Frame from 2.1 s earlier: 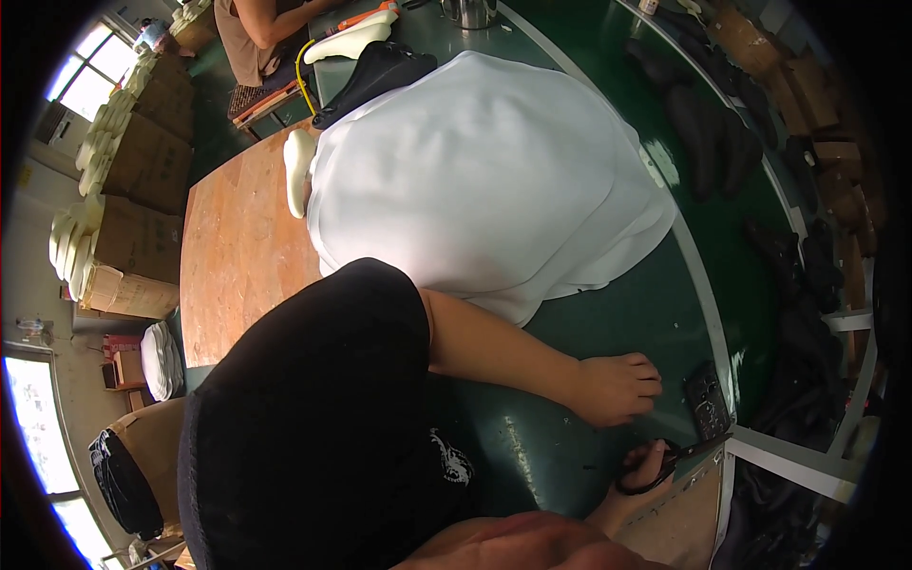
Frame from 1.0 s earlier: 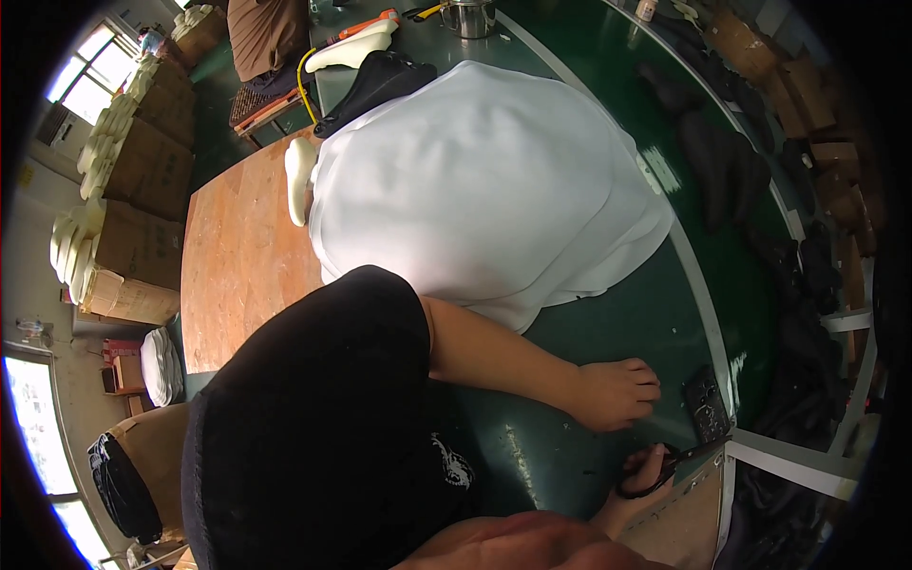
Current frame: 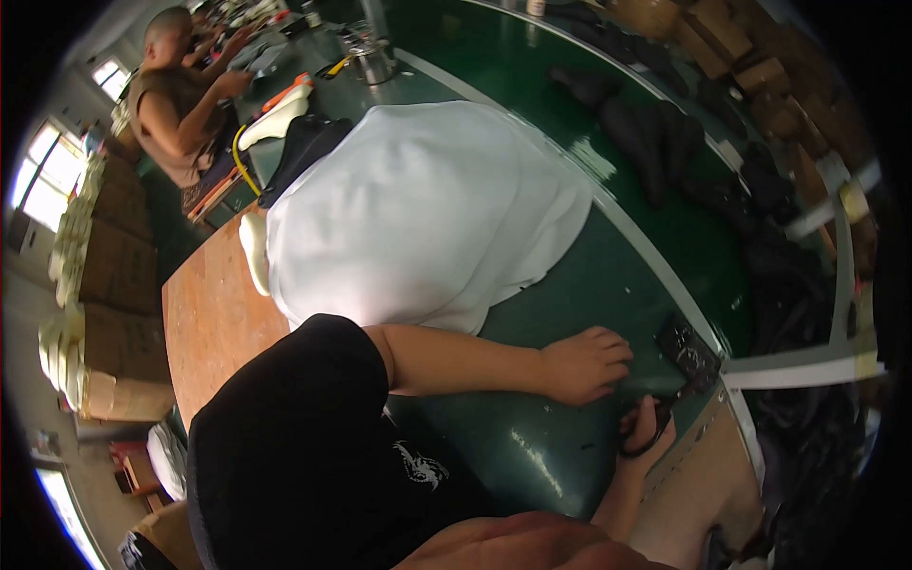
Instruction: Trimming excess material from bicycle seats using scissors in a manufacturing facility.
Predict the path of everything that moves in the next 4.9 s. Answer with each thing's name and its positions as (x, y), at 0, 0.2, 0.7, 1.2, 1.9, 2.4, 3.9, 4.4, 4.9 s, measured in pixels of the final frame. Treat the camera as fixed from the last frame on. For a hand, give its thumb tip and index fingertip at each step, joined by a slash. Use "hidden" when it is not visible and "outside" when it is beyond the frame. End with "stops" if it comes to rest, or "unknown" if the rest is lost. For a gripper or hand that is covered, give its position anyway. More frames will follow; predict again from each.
black-handled scissors: (670, 403) (671, 392) (667, 393) (676, 402) (675, 389) (668, 395) (671, 403) (697, 421) (694, 421)
black bicycle seat: (636, 140) (636, 140) (636, 140) (670, 165) (651, 245) (669, 258) hidden hidden hidden
black bicycle seat: (584, 84) (584, 84) (584, 84) (584, 84) (584, 84) (584, 84) (665, 154) (625, 328) (619, 326)
left hand: (603, 392)/(619, 373) (606, 380)/(626, 359) (677, 229)/(648, 202) (672, 206)/(643, 178) (609, 281)/(606, 278) (612, 279)/(604, 292) (642, 125)/(614, 120) (604, 277)/(608, 289) (599, 269)/(609, 284)
right hand: (646, 396)/(641, 401) (647, 388)/(639, 395) (646, 388)/(636, 394) (647, 390)/(637, 395) (649, 384)/(640, 390) (643, 389)/(635, 397) (651, 395)/(640, 400) (690, 410)/(676, 387) (685, 409)/(672, 390)

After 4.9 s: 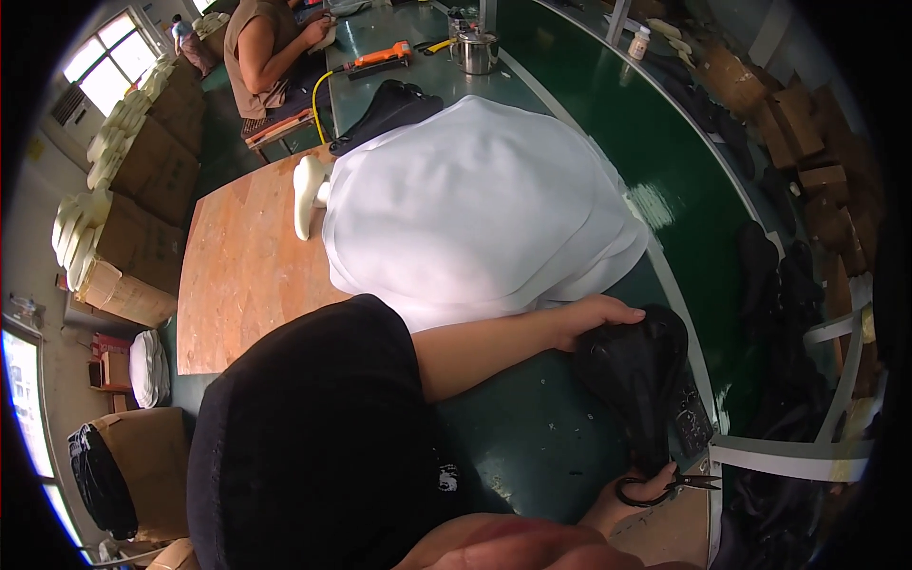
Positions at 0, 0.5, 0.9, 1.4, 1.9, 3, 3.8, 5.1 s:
black-handled scissors: (675, 482) (676, 476) (681, 483) (665, 464) (651, 460) (664, 462) (647, 447) (631, 440)
black bicycle seat: (636, 373) (640, 366) (672, 381) (645, 351) (654, 358) (662, 342) (612, 282) (575, 304)
left hand: (639, 314)/(642, 330) (627, 282)/(639, 313) (632, 313)/(666, 334) (610, 370)/(650, 346) (626, 425)/(646, 408) (631, 427)/(654, 377) (630, 376)/(658, 348) (622, 406)/(654, 369)
right hand: (672, 468)/(664, 447) (666, 457)/(662, 447) (671, 467)/(654, 462) (657, 449)/(640, 442) (630, 446)/(633, 435) (644, 446)/(641, 433) (635, 451)/(656, 460) (622, 451)/(635, 461)

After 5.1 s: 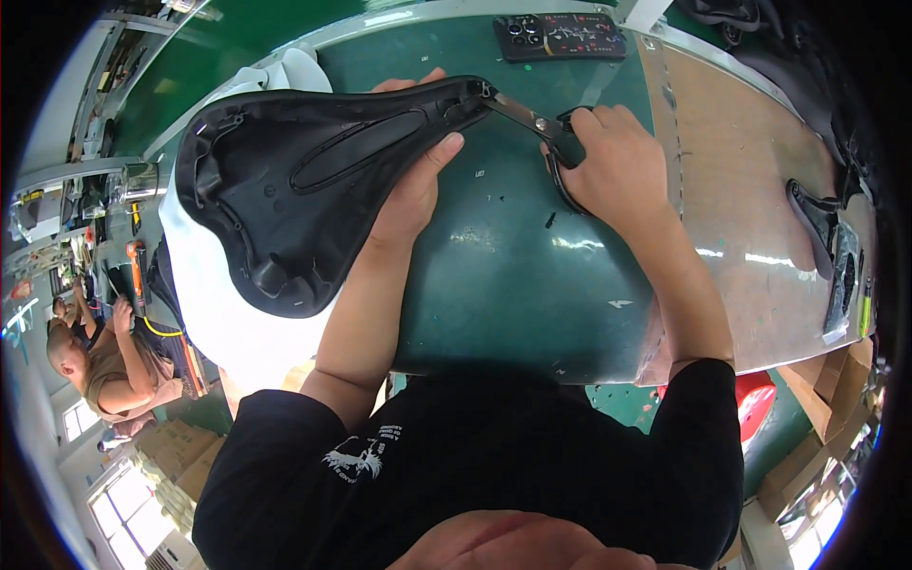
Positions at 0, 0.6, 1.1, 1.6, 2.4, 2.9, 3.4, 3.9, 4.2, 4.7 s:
black-handled scissors: (546, 128) (546, 121) (540, 135) (511, 149) (472, 106) (534, 141) (543, 121) (548, 144) (454, 137) (490, 95)
black bicycle seat: (306, 174) (303, 147) (314, 193) (484, 244) (454, 200) (408, 141) (428, 144) (432, 155) (439, 161) (392, 160)
left hand: (460, 138)/(414, 83) (445, 123)/(418, 76) (444, 118)/(397, 75) (436, 142)/(400, 108) (371, 75)/(388, 53) (332, 110)/outside (362, 169)/(433, 6) (463, 169)/(437, 12) (344, 143)/(381, 23) (286, 62)/(319, 12)
right hand: (557, 146)/(580, 135) (559, 138)/(589, 139) (551, 157)/(575, 153) (509, 201)/(535, 192) (500, 163)/(526, 140) (529, 157)/(562, 145) (551, 143)/(576, 131) (545, 157)/(585, 173) (496, 175)/(530, 167) (499, 155)/(544, 149)

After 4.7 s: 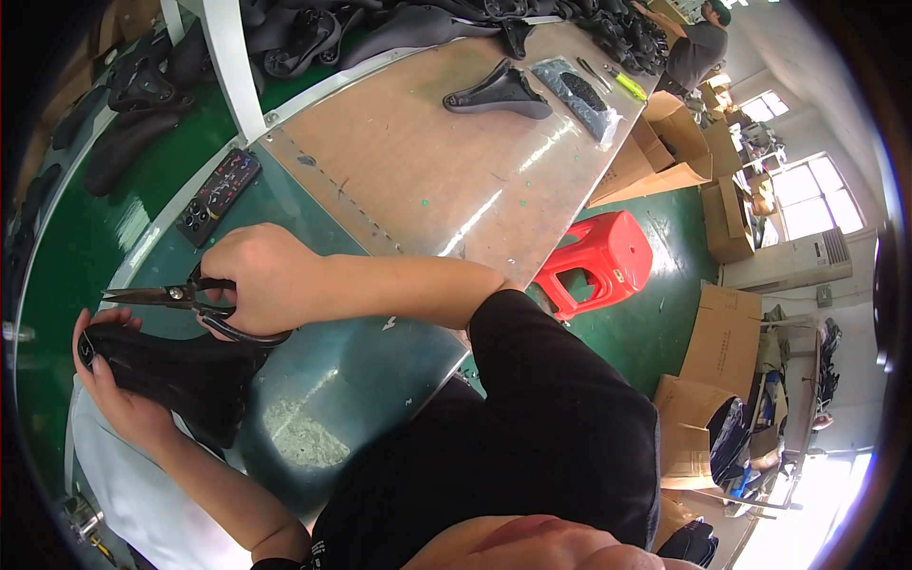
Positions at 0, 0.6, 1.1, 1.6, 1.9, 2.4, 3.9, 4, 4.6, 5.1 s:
black-handled scissors: (180, 295) (223, 296) (208, 326) (197, 333) (191, 337) (210, 338) (203, 381) (204, 384) (225, 368) (238, 320)
black bicycle seat: (178, 373) (155, 372) (152, 379) (149, 380) (150, 378) (147, 379) (165, 379) (164, 382) (163, 383) (186, 388)
left hand: (89, 357)/(84, 311) (93, 354)/(75, 337) (96, 359)/(97, 349) (97, 361)/(101, 352) (97, 358)/(102, 353) (98, 366)/(104, 350) (139, 369)/(121, 290) (138, 375)/(119, 295) (119, 343)/(93, 302) (148, 329)/(127, 322)
right hand: (212, 321)/(227, 295) (234, 351)/(253, 327) (235, 398)/(251, 380) (222, 399)/(242, 380) (213, 398)/(240, 380) (227, 398)/(256, 375) (212, 417)/(275, 448) (205, 403)/(278, 441) (242, 424)/(286, 418) (254, 402)/(275, 389)

